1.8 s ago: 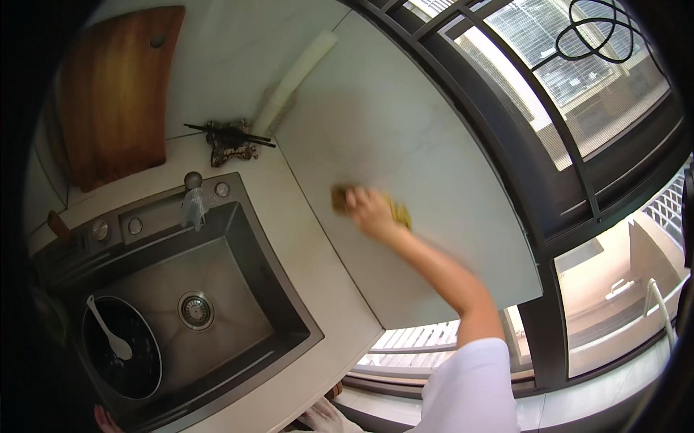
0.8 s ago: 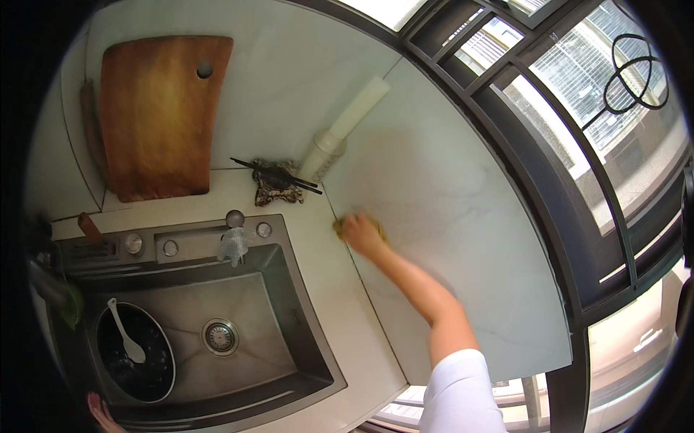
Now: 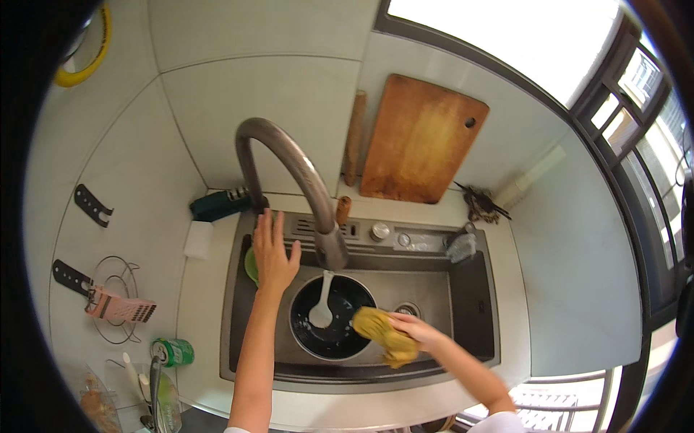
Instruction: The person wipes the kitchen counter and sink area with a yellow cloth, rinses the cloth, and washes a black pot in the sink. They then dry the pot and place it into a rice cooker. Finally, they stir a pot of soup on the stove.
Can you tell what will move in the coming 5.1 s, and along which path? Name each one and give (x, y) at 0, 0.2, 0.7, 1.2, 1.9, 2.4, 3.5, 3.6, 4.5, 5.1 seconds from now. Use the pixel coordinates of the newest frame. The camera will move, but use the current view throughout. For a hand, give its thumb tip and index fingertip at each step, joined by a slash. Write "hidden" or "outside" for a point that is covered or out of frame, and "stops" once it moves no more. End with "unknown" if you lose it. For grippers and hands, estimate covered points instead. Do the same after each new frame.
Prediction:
yellow cloth: (385, 333) (337, 304) (351, 300) (318, 295) (321, 301) (340, 302) (399, 339) (393, 340) (444, 317) (516, 370)
left hand: (293, 241)/(282, 219) (289, 246)/(285, 245) (342, 307)/(336, 293) (314, 288)/(308, 279) (302, 290)/(317, 282) (336, 283)/(328, 280) (428, 320)/(415, 331) (422, 324)/(407, 334) (399, 277)/(394, 289) (382, 373)/(387, 364)
right hand: (389, 317)/(378, 319) (345, 284)/(331, 284) (358, 296)/(354, 296) (336, 282)/(324, 283) (337, 289)/(330, 284) (354, 283)/(331, 286) (381, 353)/(379, 344) (377, 353)/(374, 343) (534, 305)/(535, 303) (519, 366)/(528, 352)

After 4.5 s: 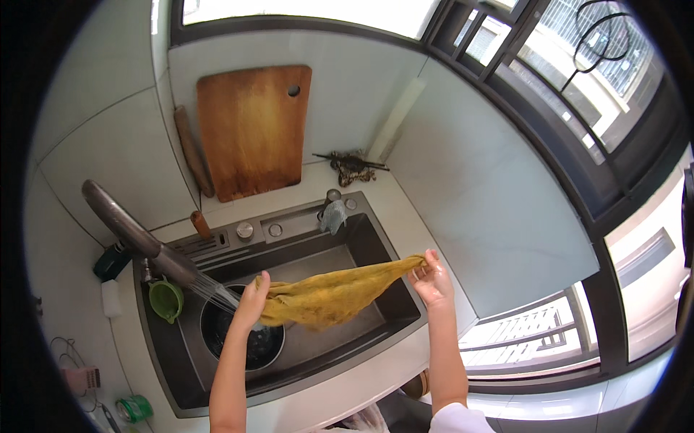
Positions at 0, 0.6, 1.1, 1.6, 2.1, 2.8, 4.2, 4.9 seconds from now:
yellow cloth: (331, 297) (436, 328) (502, 177) (472, 166) (513, 197) (530, 277) (423, 161) (444, 247)
left hand: (267, 271)/(275, 283) (295, 370)/(296, 360) (279, 374)/(276, 372) (278, 379)/(270, 376) (277, 374)/(275, 375) stops
right hand: (434, 252)/(436, 249) (437, 324)/(444, 304) (471, 168)/(482, 170) (453, 181)/(463, 158) (487, 199)/(508, 171) (517, 277)/(526, 256) (407, 154)/(410, 156) (438, 251)/(434, 246)

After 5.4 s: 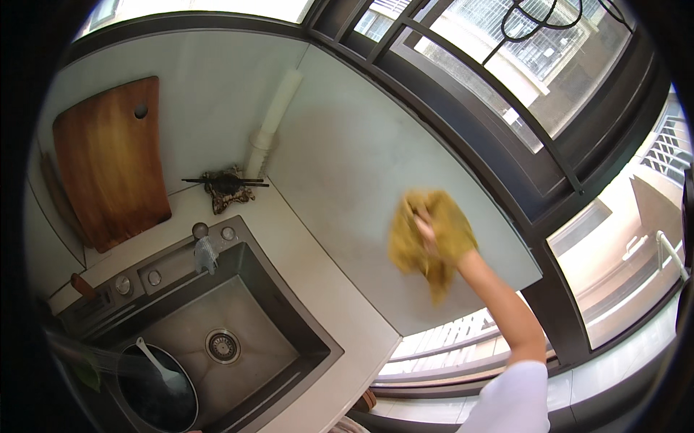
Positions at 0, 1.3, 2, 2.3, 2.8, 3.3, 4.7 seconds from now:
yellow cloth: (432, 238) (365, 266) (452, 262) (378, 144) (483, 302) (402, 336) (264, 232)
right hand: (417, 226)/(415, 209) (357, 268)/(354, 251) (440, 261)/(445, 239) (365, 140)/(361, 120) (464, 295)/(472, 278) (401, 337)/(403, 329) (244, 234)/(231, 217)

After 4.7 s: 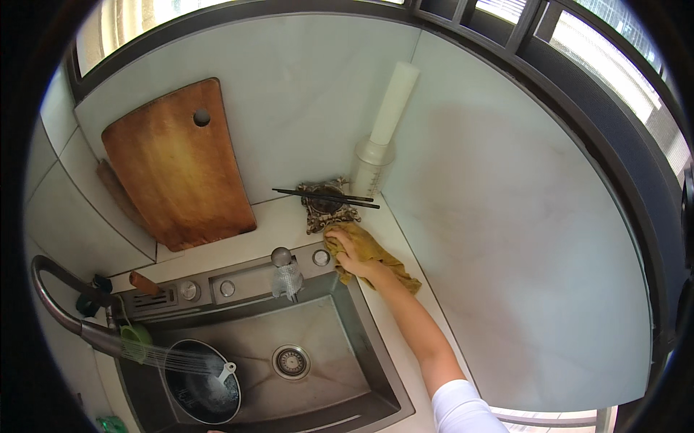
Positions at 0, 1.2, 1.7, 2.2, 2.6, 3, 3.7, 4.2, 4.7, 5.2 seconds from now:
yellow cloth: (367, 258) outside outside outside (130, 392) (129, 375) (125, 317) (118, 322) (153, 429) outside
green soda can: hidden (110, 426) (110, 426) (109, 422) hidden (111, 425) (118, 427) outside (117, 432) (114, 417)
white sponge block: hidden (92, 333) (92, 333) (92, 333) (92, 333) (92, 333) (98, 291) (97, 335) stops
left hand: outside (153, 430)/(163, 418) outside (120, 412)/(116, 426) (126, 415)/(106, 413) (135, 425)/(119, 422) (143, 429)/(125, 425) outside outside/(125, 431) (125, 416)/(112, 418)
right hand: (342, 256)/(330, 236) outside outside outside (128, 404)/(119, 396) (127, 382)/(116, 365) (108, 313)/(109, 292) (106, 327)/(104, 313) outside outside

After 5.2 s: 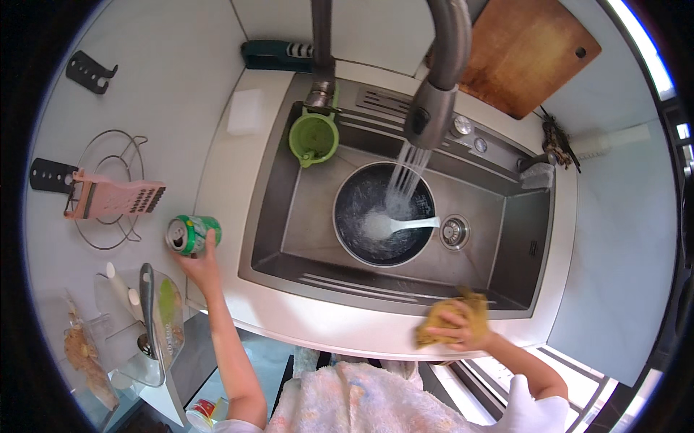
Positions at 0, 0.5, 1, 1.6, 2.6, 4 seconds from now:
yellow cloth: (453, 322) (361, 294) (480, 114) (499, 140) (369, 89) (431, 118)
left hand: (208, 232)/(174, 233) (294, 271)/(273, 250) (301, 264)/(288, 250) (307, 264)/(293, 251) (313, 274)/(305, 261) (307, 270)/(301, 256)
right hand: (442, 344)/(428, 333) (361, 297)/(348, 281) (451, 106)/(444, 98) (482, 157)/(490, 146) (349, 71)/(340, 54) (427, 128)/(426, 116)

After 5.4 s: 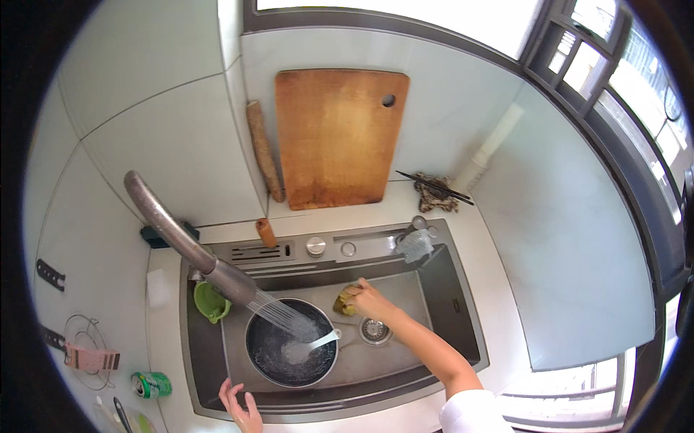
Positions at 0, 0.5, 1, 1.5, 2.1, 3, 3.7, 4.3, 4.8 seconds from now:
yellow cloth: (346, 301) (419, 344) stops
white rice paddle: (309, 346) (309, 346) (303, 348) (306, 364) (274, 357) (275, 376) (294, 363) (273, 353) (300, 338)
gray mesh dishcloth: (415, 245) (415, 245) (415, 245) (415, 245) (289, 344) (291, 348) (312, 338) (310, 330) hidden
left hand: (247, 392)/(240, 385) (299, 330)/(294, 327) (303, 323)/(304, 321) (316, 358)/(317, 354) (277, 340)/(290, 350) (286, 351)/(293, 362) (291, 339)/(295, 348) (280, 346)/(275, 336) (305, 318)/(307, 317)
right hand: (352, 305)/(347, 302) (314, 355)/(301, 344) (353, 307)/(361, 296) (438, 244)/(445, 242) (284, 349)/(283, 343) (279, 340)/(283, 337) (307, 333)/(314, 332) (306, 336)/(305, 331) (300, 346)/(297, 341)

